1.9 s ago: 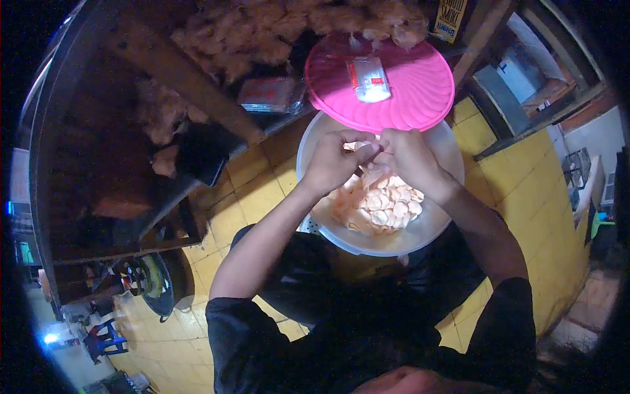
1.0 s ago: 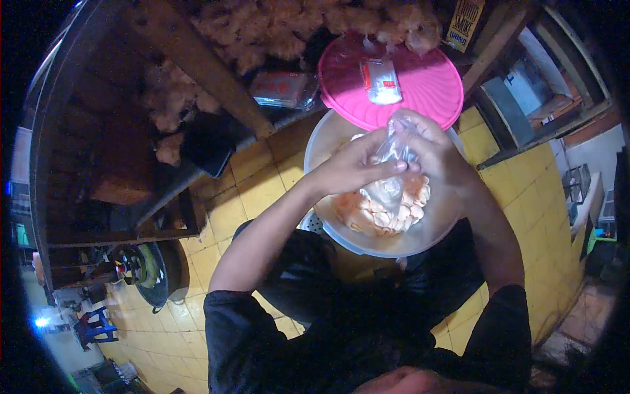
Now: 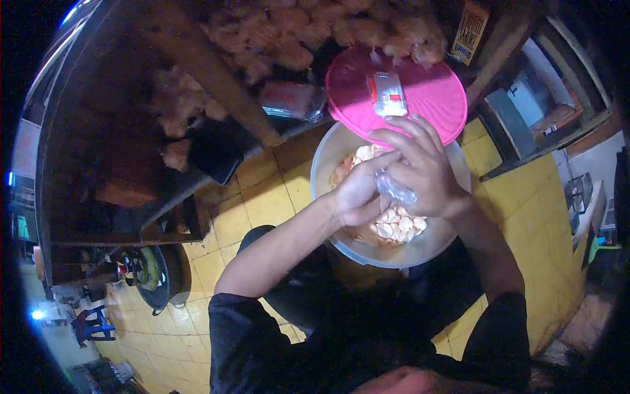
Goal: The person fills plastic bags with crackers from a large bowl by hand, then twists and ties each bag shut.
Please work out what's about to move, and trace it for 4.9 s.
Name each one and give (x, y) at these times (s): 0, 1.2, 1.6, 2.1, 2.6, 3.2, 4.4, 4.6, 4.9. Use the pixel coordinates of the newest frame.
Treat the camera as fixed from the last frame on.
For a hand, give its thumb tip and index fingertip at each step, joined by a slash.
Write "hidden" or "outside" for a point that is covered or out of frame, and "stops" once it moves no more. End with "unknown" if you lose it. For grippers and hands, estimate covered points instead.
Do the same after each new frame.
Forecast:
clear plastic bag: (394, 187) (395, 172) (397, 168) (390, 173) (409, 151) (398, 160) (406, 191) (382, 212) hidden
left hand: (394, 147)/(418, 153) (383, 161)/(375, 156) (397, 150)/(388, 145) (397, 139)/(393, 133) (405, 137)/(404, 126) (397, 154)/(390, 138) (407, 172)/(408, 170) (387, 187)/(387, 184) (373, 111)/(386, 89)
right hand: (393, 181)/(390, 165) (393, 152)/(392, 149) (401, 127)/(401, 125) (403, 138)/(394, 134) (412, 124)/(407, 116) (405, 149)/(401, 145) (425, 135)/(418, 143) (428, 130)/(422, 127) (439, 112)/(439, 103)

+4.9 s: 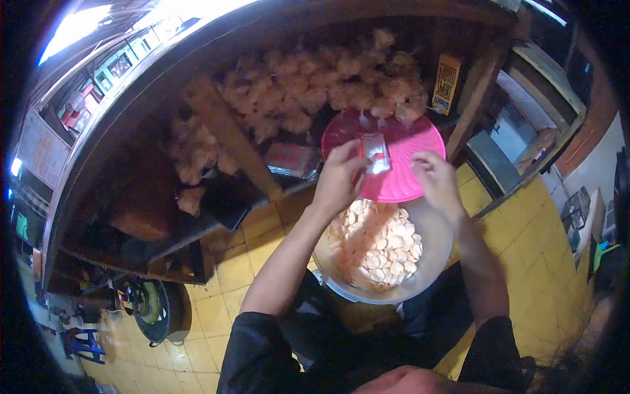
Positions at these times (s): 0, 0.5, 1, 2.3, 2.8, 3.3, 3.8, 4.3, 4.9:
clear plastic bag: hidden (377, 159) (390, 159) (375, 182) (361, 198) (350, 202) (342, 213) (354, 212) (380, 223)
handful of crackers: hidden hidden hidden hidden hidden hidden hidden (375, 256) (387, 202)
left hand: (358, 169)/(367, 149) (366, 165)/(371, 157) (366, 164)/(368, 155) (369, 190)/(371, 194) (368, 203)/(350, 211) (333, 198)/(332, 182) (325, 193)/(330, 190) (339, 201)/(345, 198) (378, 206)/(380, 191)
right hand: (413, 163)/(413, 156) (385, 167)/(382, 158) (414, 147)/(411, 148) (360, 212)/(369, 211) (359, 211)/(360, 213) (359, 216)/(359, 221) (361, 278)/(362, 272) (384, 259)/(375, 252) (388, 204)/(386, 187)

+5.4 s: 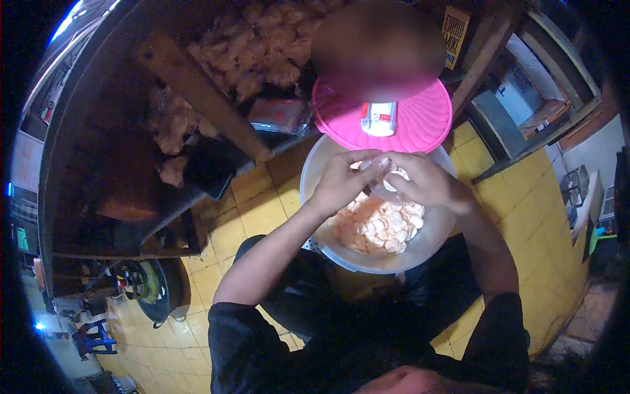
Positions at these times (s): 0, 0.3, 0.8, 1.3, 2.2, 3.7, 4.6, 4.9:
clear plastic bag: (380, 185) (374, 181) (381, 197) (377, 202) (377, 203) (373, 200) (376, 192) (378, 196)
handful of crackers: (395, 179) (393, 172) (390, 168) (383, 175) (380, 184) (386, 183) (389, 178) (384, 186)
left hand: (383, 163)/(384, 154) (375, 165)/(375, 152) (387, 196)/(386, 163) (376, 193)/(379, 162) (381, 198)/(379, 171) (366, 189)/(376, 164) (377, 191)/(376, 161) (381, 196)/(377, 162)
right hand: (390, 176)/(378, 159) (384, 170)/(384, 153) (384, 170)/(383, 152) (374, 185)/(371, 164) (377, 183)/(367, 164) (380, 187)/(371, 182) (384, 157)/(379, 153) (387, 177)/(382, 155)

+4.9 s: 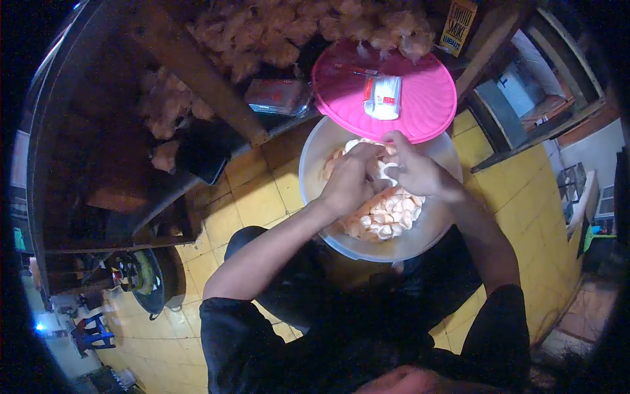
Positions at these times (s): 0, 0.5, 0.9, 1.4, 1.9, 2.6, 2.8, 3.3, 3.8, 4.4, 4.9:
clear plastic bag: (382, 181) (379, 169) (376, 166) (378, 187) (378, 174) (407, 148) (391, 138) (336, 111) (335, 100) (392, 161) (391, 150)
left hand: (386, 182)/(381, 146) (386, 172)/(379, 146) (354, 150)/(363, 134) (397, 171)/(401, 154) (385, 166)/(391, 168) (395, 160)/(376, 135) (385, 151)/(416, 173) (370, 127)/(366, 152) (370, 119)/(381, 128) (380, 145)/(376, 136) (388, 131)/(384, 121)
right hand: (390, 162)/(386, 139) (388, 152)/(387, 133) (387, 154)/(376, 142) (388, 138)/(377, 131) (399, 129)/(380, 121) (433, 99)/(421, 115) (377, 196)/(360, 167) (397, 147)/(401, 150) (405, 125)/(402, 131) (386, 137)/(389, 133) (393, 127)/(386, 116)

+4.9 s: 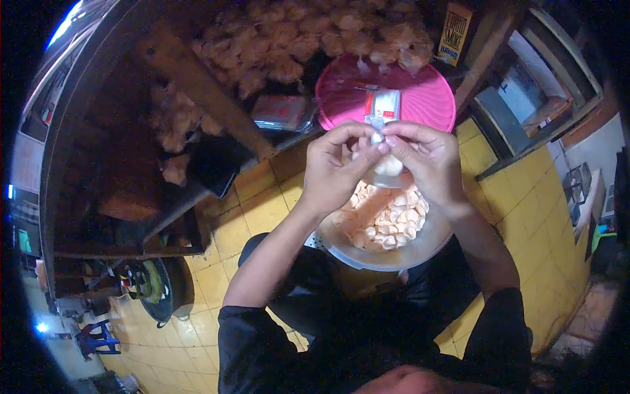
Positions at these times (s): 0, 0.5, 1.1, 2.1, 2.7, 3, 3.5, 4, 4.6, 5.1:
clear plastic bag: (387, 163) (389, 188) (388, 175) (375, 161) (403, 175) (379, 225) hidden hidden hidden hidden
clear plastic bag: hidden hidden hidden hidden hidden hidden hidden hidden (396, 125) (421, 142)
left hand: (384, 145)/(380, 136) (380, 154)/(380, 145) (381, 154)/(379, 142) (370, 149)/(371, 139) (395, 168)/(397, 158) (381, 198)/(375, 198) (367, 130)/(381, 112) (389, 127)/(394, 119) (382, 127)/(383, 119) (362, 115)/(363, 101)
right hand: (388, 141)/(382, 130) (387, 157)/(384, 157) (387, 144)/(383, 130) (387, 152)/(385, 143) (407, 138)/(401, 149) (406, 173)/(399, 171) (409, 133)/(404, 125) (402, 123)/(401, 119) (402, 125)/(399, 122) (436, 106)/(433, 101)

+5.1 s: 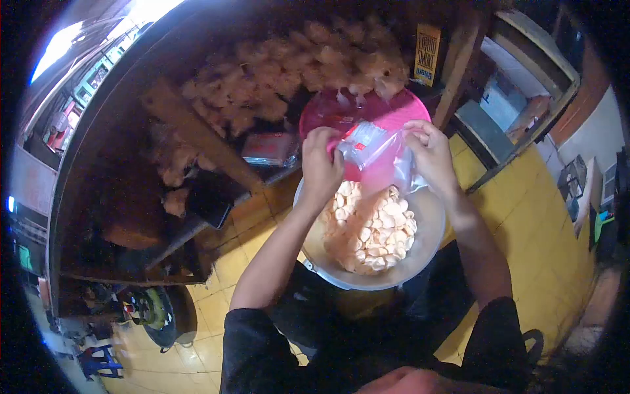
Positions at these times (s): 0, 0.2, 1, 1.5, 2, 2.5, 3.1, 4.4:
clear plastic bag: (394, 165) (392, 175) (346, 175) (338, 196) (333, 209) (334, 208) (355, 213) (354, 218)
left hand: (338, 147)/(338, 134) (379, 179)/(371, 168) (344, 172)/(337, 172) (321, 172)/(318, 173) (318, 198)/(327, 191) (321, 195)/(330, 193) (354, 205)/(358, 183) (353, 213)/(351, 190)
right hand: (405, 130)/(402, 125) (395, 138)/(389, 130) (349, 195)/(360, 189) (356, 190)/(361, 194) (364, 228)/(369, 205) (360, 268)/(362, 263) (356, 193)/(365, 173) (363, 205)/(359, 187)

